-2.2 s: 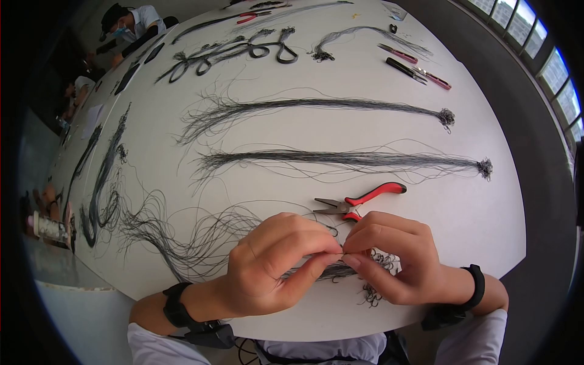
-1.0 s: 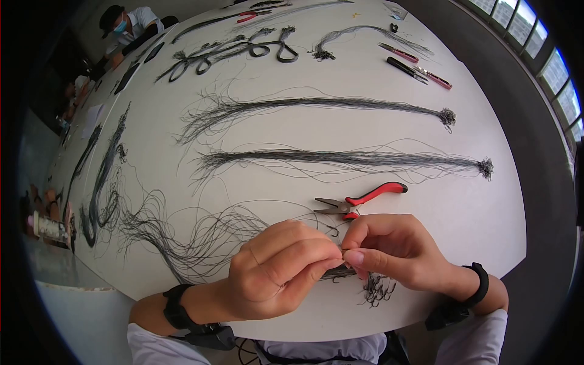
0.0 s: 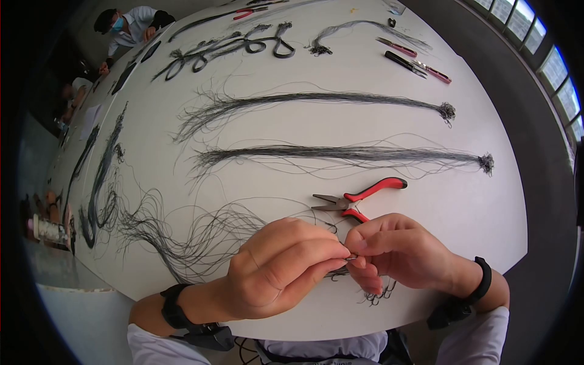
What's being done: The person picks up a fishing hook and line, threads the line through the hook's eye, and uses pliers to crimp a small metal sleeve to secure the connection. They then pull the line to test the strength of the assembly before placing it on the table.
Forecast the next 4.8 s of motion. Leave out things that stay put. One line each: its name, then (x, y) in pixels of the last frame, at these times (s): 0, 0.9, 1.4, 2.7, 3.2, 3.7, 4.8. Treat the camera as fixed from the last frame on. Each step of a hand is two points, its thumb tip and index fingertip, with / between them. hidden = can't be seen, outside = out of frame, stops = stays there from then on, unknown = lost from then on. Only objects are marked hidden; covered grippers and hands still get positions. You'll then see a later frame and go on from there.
fishing hook with black line: (351, 256) (342, 244) (340, 243) (346, 256) (348, 249) (348, 265) (402, 159)
left hand: (334, 259)/(339, 248) (318, 250)/(326, 246) (323, 247)/(327, 240) (315, 250)/(335, 252) (328, 251)/(334, 237) (322, 261)/(340, 265) (310, 214)/(326, 240)
right hand: (362, 244)/(353, 265) (357, 247)/(348, 269) (355, 250)/(349, 258) (360, 249)/(365, 272) (359, 241)/(361, 272) (362, 258)/(364, 285) (471, 141)/(467, 156)

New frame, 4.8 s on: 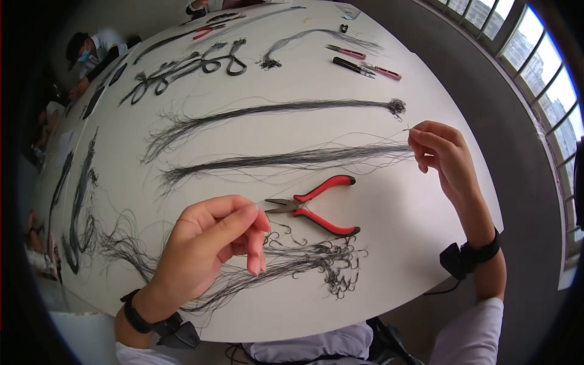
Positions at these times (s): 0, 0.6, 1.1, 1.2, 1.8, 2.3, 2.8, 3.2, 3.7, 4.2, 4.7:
fishing hook with black line: (336, 155) (304, 150) (317, 152) hidden hidden hidden hidden hidden hidden hidden hidden
fishing hook with black line: hidden hidden hidden hidden hidden (306, 266) (300, 254) (284, 229) (246, 230) (266, 248) (263, 237)
left hand: (250, 212)/(268, 234) (154, 150)/(155, 148) (228, 207)/(223, 202) (252, 226)/(246, 221) (278, 279)/(276, 265) (275, 282)/(273, 272) (269, 287)/(267, 278) (239, 270)/(237, 257) (227, 273)/(224, 257) (233, 311)/(219, 256) (169, 258)/(178, 238)
right hand: (414, 129)/(412, 145) (446, 147)/(446, 157) (441, 153)/(442, 167) (416, 164)/(420, 182) (320, 270)/(313, 260) (317, 265)/(319, 258) (320, 255)/(319, 251) (311, 236)/(311, 236) (274, 241)/(267, 235) (287, 243)/(289, 240) (300, 255)/(294, 252)

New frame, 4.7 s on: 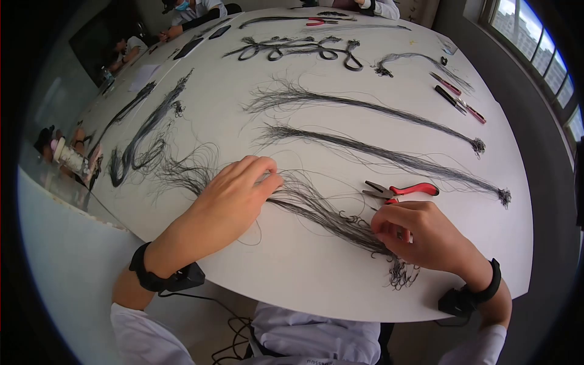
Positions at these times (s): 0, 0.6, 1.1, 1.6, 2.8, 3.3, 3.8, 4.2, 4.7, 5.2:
fishing hook with black line: (363, 208) (380, 219) (382, 218) (381, 216) (383, 224) stops
left hand: (254, 200)/(274, 185) (369, 220)/(372, 215) (368, 222)/(373, 214) (365, 217)/(374, 210) (363, 222)/(378, 214) (363, 221)/(376, 213) (362, 223)/(374, 214) (366, 221)/(378, 211) (368, 220)/(378, 214) (363, 221)/(372, 214)
right hand: (386, 236)/(385, 230) (390, 226)/(387, 210) (391, 224)/(389, 213) (393, 223)/(392, 219) (394, 232)/(390, 226) (399, 227)/(395, 227) (396, 228)/(392, 226) (394, 228)/(390, 224) (389, 230)/(390, 221) (387, 224)/(389, 219)

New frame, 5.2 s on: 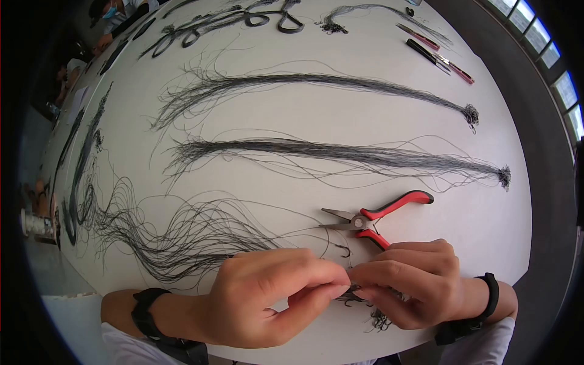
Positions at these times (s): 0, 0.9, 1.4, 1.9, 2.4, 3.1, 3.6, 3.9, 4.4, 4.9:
fishing hook with black line: (351, 285) (359, 290) (365, 286) (359, 284) (355, 283) (354, 300) (357, 298) (360, 291) stops
left hand: (323, 287)/(335, 281) (328, 290)/(347, 285) (329, 293)/(355, 282) (324, 285)/(348, 278) (324, 286)/(346, 279) (321, 291)/(341, 287) (337, 295)/(351, 285) (334, 293)/(352, 281) (330, 289)/(349, 282) (325, 286)/(349, 280)
right hand: (360, 284)/(362, 277) (374, 290)/(368, 297) (383, 278)/(378, 298) (375, 286)/(369, 291) (374, 287)/(363, 279) (360, 308)/(362, 302) (359, 303)/(363, 296) (369, 298)/(364, 298) (377, 294)/(366, 299) (381, 288)/(372, 302)

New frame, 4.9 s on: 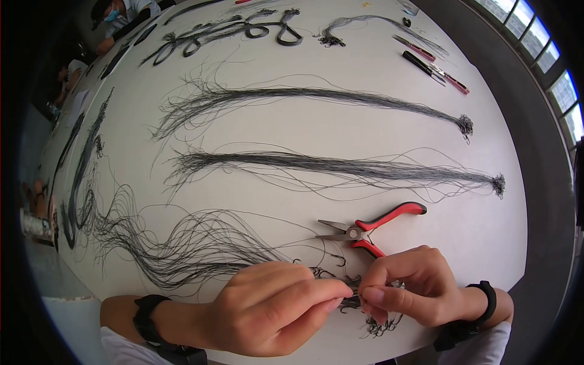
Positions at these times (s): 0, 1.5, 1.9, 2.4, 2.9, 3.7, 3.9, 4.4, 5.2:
fishing hook with black line: (356, 294) (359, 302) (353, 303) (351, 294) (352, 291) (356, 314) (335, 333) outside (407, 285)
left hand: (322, 293)/(344, 287) (326, 301)/(347, 292) (329, 301)/(343, 294) (330, 298)/(336, 289) (330, 290)/(337, 286) outside (315, 346)/(402, 346) (240, 148)/(398, 141) (391, 356)/outside
right hand: (375, 294)/(367, 308) (369, 285)/(380, 313) (361, 298)/(364, 302) (360, 295)/(359, 287) (364, 289)/(363, 293) (378, 293)/(388, 290) (362, 291)/(372, 289) (334, 361)/(314, 360) (454, 251)/(454, 258)

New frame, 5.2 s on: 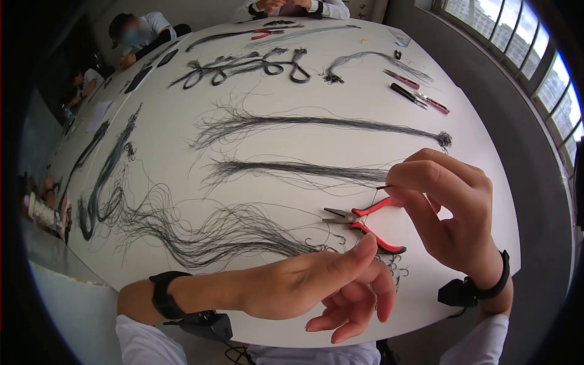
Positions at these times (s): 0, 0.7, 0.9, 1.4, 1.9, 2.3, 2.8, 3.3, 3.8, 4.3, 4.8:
fishing hook with black line: (372, 201) (313, 207) (303, 228) (305, 209) (349, 240) (357, 247) (347, 244) (323, 220) (319, 208) (324, 214) (324, 213)
red-handled pliers: (360, 218) (360, 218) (360, 218) (360, 218) (360, 218) (360, 218) (360, 218) (358, 218) (373, 206) (369, 217) (371, 222)
left hand: (365, 218)/(373, 323) (344, 158)/(405, 260) (293, 114)/(383, 189) (284, 117)/(355, 128) (358, 200)/(366, 238) (347, 230)/(351, 283) (334, 250)/(340, 245) (316, 223)/(316, 222) (308, 216)/(309, 213) (309, 227)/(313, 220) (310, 223)/(311, 218)
right hand: (401, 189)/(397, 186) (358, 229)/(347, 214) (356, 247)/(340, 227) (345, 278)/(335, 272) (375, 260)/(365, 258) (388, 246)/(375, 238) (376, 247)/(361, 236) (370, 236)/(376, 206) (373, 227)/(379, 213) (365, 232)/(376, 218) (365, 235)/(378, 221)

